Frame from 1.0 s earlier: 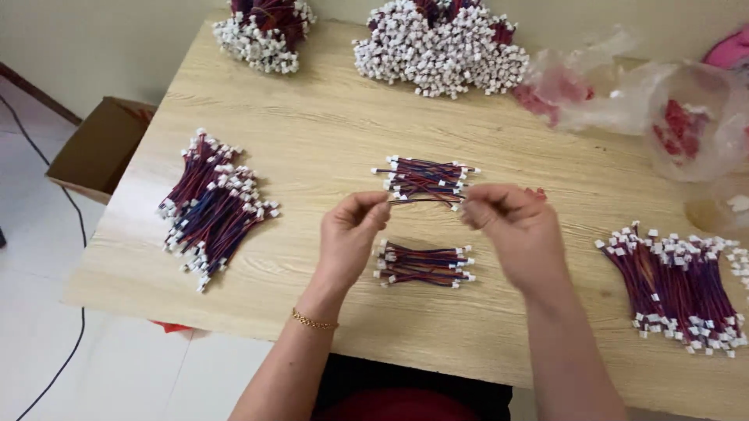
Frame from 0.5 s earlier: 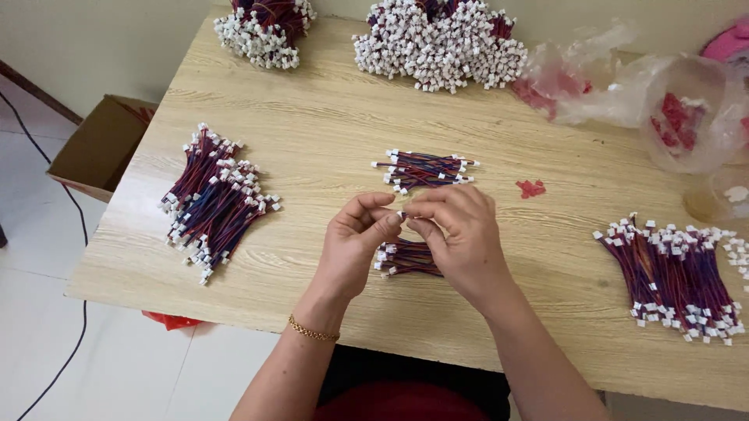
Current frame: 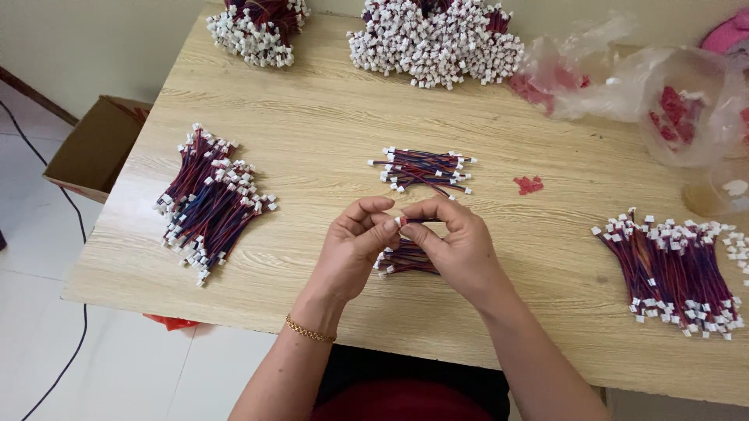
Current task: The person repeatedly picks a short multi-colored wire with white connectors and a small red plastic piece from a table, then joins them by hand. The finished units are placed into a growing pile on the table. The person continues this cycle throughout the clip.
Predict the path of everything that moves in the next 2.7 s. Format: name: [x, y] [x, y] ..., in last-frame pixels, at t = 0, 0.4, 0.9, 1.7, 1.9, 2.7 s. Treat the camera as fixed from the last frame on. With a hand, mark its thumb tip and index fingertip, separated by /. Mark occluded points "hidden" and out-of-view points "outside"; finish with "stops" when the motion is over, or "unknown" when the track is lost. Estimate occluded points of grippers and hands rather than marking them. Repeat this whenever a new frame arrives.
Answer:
short multi-colored wire with white connectors: hidden hidden hidden [393, 166] [391, 160] [419, 214]
small red plastic piece: hidden hidden hidden hidden [534, 185] [402, 236]
left hand: [394, 221]/[390, 204] [399, 224]/[395, 204] [404, 235]/[404, 215] [377, 168]/[377, 164] [365, 165]/[368, 160] [383, 226]/[386, 217]
right hand: [402, 226]/[403, 217] [404, 224]/[405, 217] [401, 236]/[402, 227] [517, 191]/[531, 194] [533, 193]/[537, 193] [409, 240]/[407, 228]

